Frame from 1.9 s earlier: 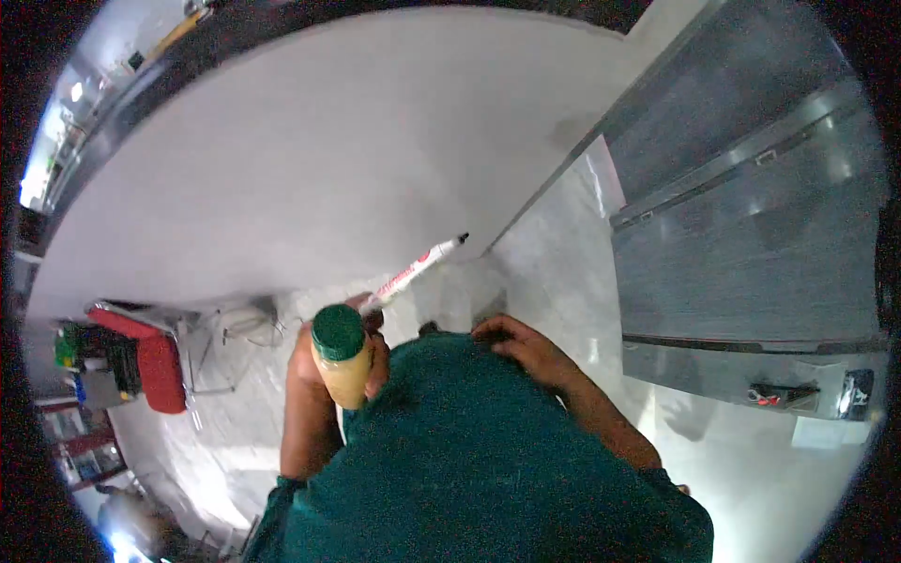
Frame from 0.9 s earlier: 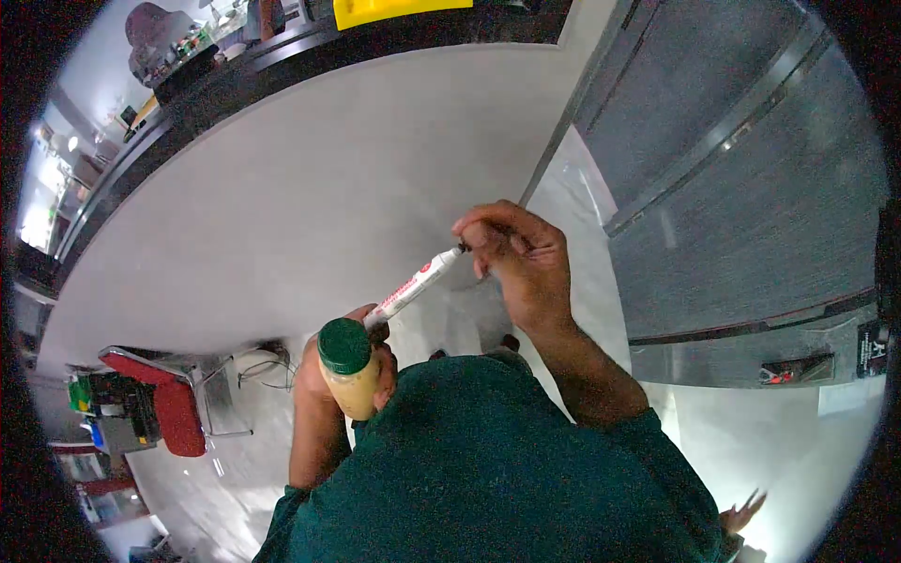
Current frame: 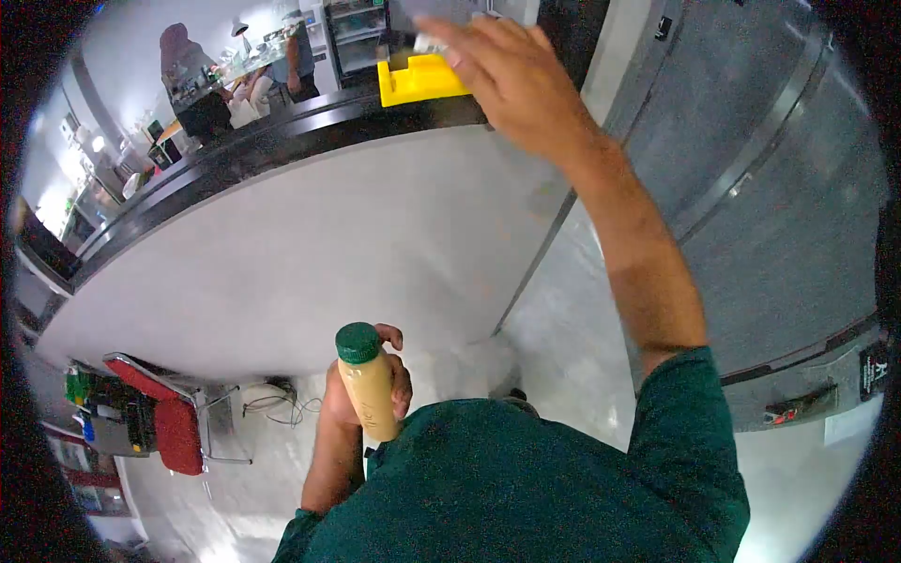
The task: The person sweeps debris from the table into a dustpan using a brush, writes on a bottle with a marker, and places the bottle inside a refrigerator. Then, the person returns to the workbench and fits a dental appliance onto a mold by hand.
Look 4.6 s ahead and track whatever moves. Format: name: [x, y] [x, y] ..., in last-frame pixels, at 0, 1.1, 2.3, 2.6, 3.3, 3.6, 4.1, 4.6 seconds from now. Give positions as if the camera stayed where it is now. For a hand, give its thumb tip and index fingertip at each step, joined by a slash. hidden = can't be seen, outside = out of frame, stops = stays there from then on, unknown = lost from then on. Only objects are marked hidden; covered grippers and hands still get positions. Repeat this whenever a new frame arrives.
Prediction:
beige drink bottle with green cap: [366, 383] [448, 306] [564, 62] [505, 31] [357, 27] [333, 24] [297, 34] [301, 32]
white marker pen: [429, 42] [437, 12] hidden hidden hidden hidden hidden hidden
black-framed glass refrigerator door: [358, 39] [358, 39] [358, 39] [358, 39] [358, 39] [358, 39] [344, 20] [344, 19]
left hand: [352, 341]/[390, 344] [450, 275]/[467, 285] [559, 66]/[555, 63] [506, 40]/[497, 35] [361, 26]/[352, 28] [334, 23]/[328, 26] [298, 33]/[294, 35] [301, 31]/[299, 32]
right hand: [454, 68]/[434, 29] [474, 104]/[462, 37] [562, 57]/[562, 53] [501, 25]/[497, 24] [397, 25]/[400, 29] [358, 31]/[359, 33] [315, 34]/[320, 34] [317, 36]/[322, 35]

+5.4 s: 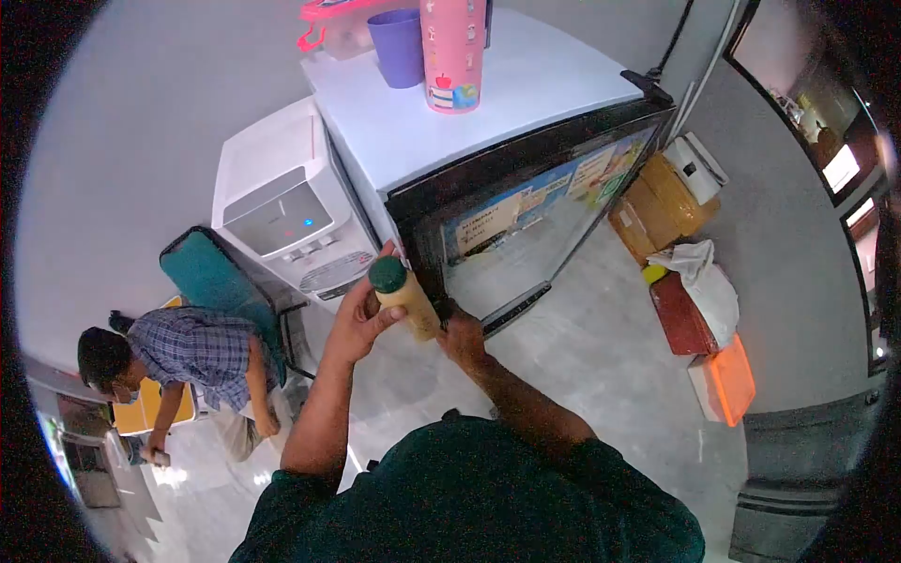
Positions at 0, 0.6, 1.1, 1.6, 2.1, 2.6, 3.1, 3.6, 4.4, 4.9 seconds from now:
beige drink bottle with green cap: [404, 298] [385, 273] [382, 263] [385, 259] [375, 255] [426, 298] [523, 281] [480, 148] [443, 134] hidden
black-framed glass refrigerator door: [524, 218] [517, 217] [516, 212] [527, 201] [554, 241] [619, 284] [654, 290] [652, 301] [640, 303] [634, 295]
left hand: [401, 312]/[390, 262] [375, 269]/[376, 235] [367, 253]/[374, 225] [368, 243]/[381, 220] [364, 246]/[370, 219] [434, 301]/[411, 268] [534, 285]/[511, 255] [464, 132]/[448, 128] [430, 143]/[409, 135] [451, 121]/[434, 100]
right hand: [429, 323]/[439, 305] [411, 304]/[421, 284] [411, 298]/[426, 283] [414, 296]/[426, 280] [474, 375]/[482, 354] [590, 418]/[594, 408] [644, 407]/[643, 398] [653, 407]/[648, 403] [637, 414]/[631, 415] [623, 410]/[622, 415]

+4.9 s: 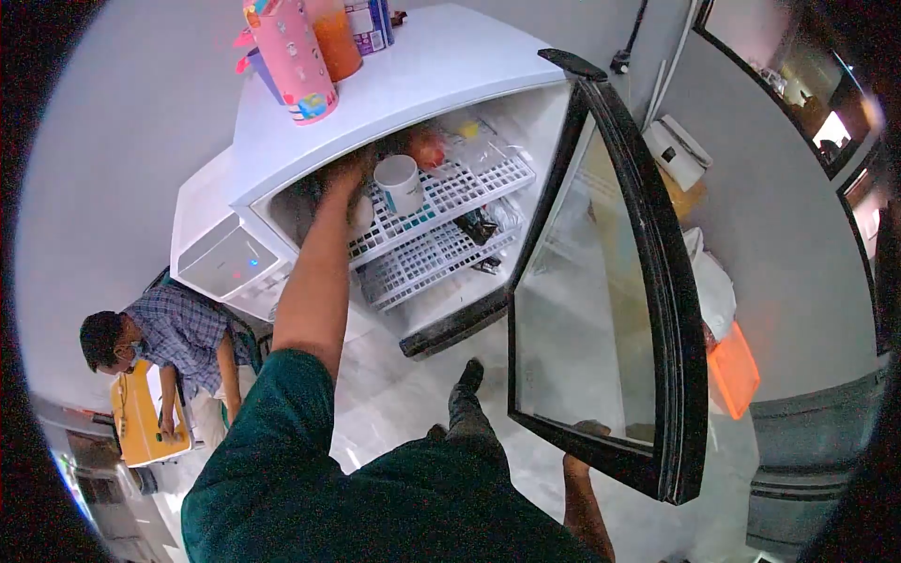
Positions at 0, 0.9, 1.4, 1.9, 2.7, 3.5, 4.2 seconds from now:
black-framed glass refrigerator door: [602, 298] [598, 298] [598, 303] [605, 309] [538, 302] [395, 272] [671, 401]
left hand: [368, 142]/[351, 124] [370, 116]/[355, 103] [365, 117]/[352, 103] [367, 126]/[354, 110] [365, 409]/[351, 387] [352, 266]/[282, 278] [701, 465]/[679, 467]
right hand: [589, 427]/[589, 433] [602, 428]/[597, 440] [601, 435]/[593, 444] [601, 436]/[596, 441] [489, 437]/[491, 427] [353, 347]/[353, 333] [571, 442]/[567, 440]

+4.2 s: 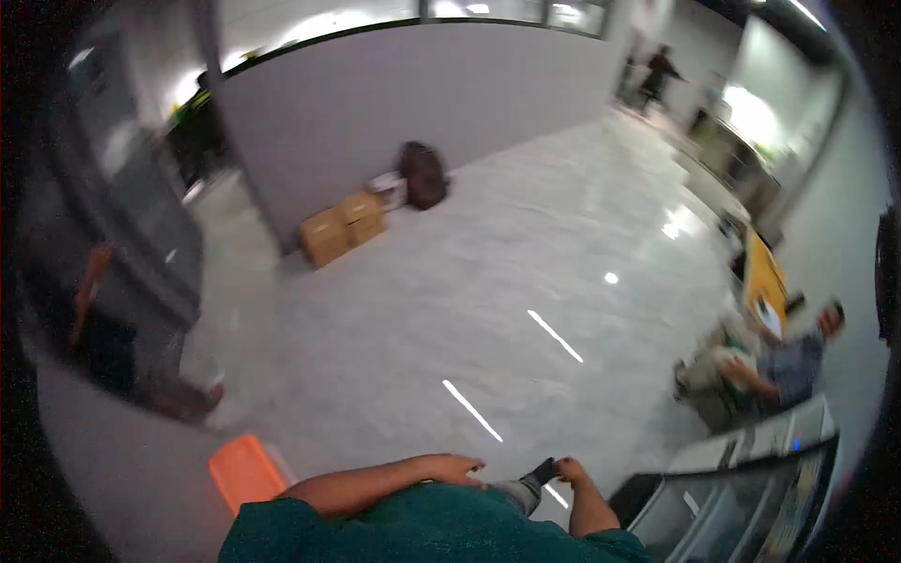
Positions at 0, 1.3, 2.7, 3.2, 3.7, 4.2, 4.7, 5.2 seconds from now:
gray room door: [127, 197] [127, 197] hidden [160, 171] [170, 143] [156, 128] [174, 92] [176, 86]
left hand: [496, 484]/[494, 472] [201, 161]/[204, 165] [199, 137]/[197, 134] [183, 152]/[180, 150] [199, 134]/[192, 132] [147, 114]/[145, 101] [159, 107]/[158, 96] [197, 66]/[192, 62]
right hand: [554, 467]/[553, 467] [285, 220]/[288, 224] [302, 127]/[304, 131] [327, 129]/[330, 133] [269, 116]/[267, 120] [166, 87]/[156, 97] [190, 80]/[173, 85] [202, 72]/[186, 71]

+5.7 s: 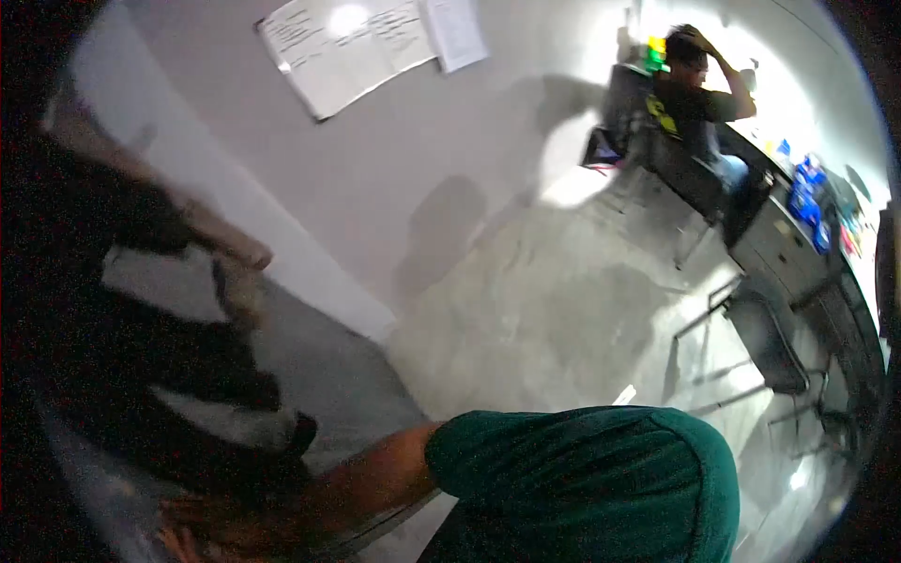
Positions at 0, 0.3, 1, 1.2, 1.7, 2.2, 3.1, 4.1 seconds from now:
gray room door: [211, 429] [333, 415] hidden hidden hidden hidden hidden hidden
left hand: [212, 552]/[176, 532] [421, 377]/[401, 353] [782, 498]/[780, 483] [782, 469]/[778, 452] unknown
right hand: outside/[210, 555] [483, 396]/[470, 385] [765, 541]/[765, 538] [804, 505]/[805, 501] unknown

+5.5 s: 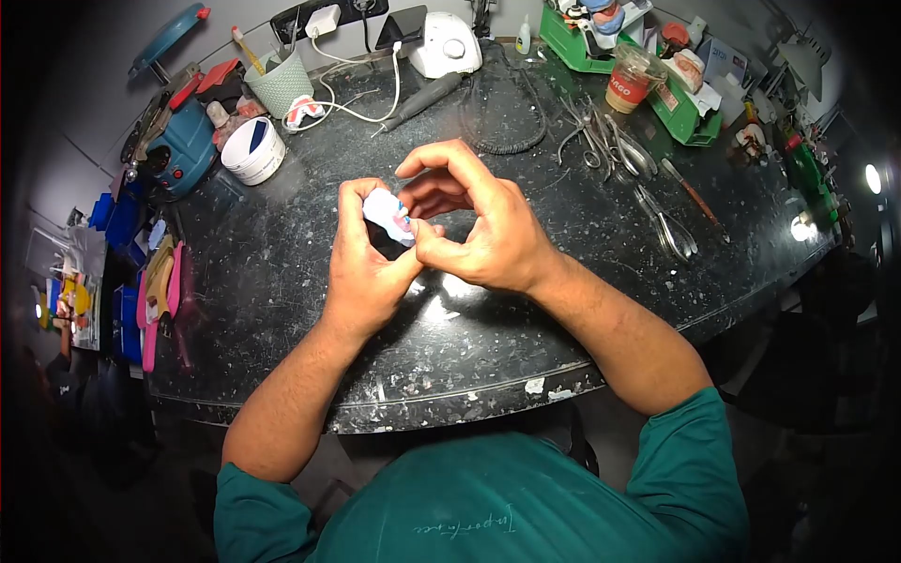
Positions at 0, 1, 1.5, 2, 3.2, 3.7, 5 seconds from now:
light blue dental mold: [389, 215] [412, 228] [409, 228] [408, 230] [367, 226] [371, 234] [386, 243]
left hand: [436, 236]/[391, 197] [427, 245]/[393, 207] [442, 245]/[404, 210] [436, 246]/[401, 211] [314, 224]/[405, 216] [364, 264]/[407, 206] [413, 256]/[377, 215]
right hand: [417, 228]/[406, 170] [419, 237]/[405, 185] [414, 243]/[420, 192] [419, 251]/[419, 187] [432, 202]/[425, 181] [431, 207]/[421, 191] [419, 240]/[413, 200]

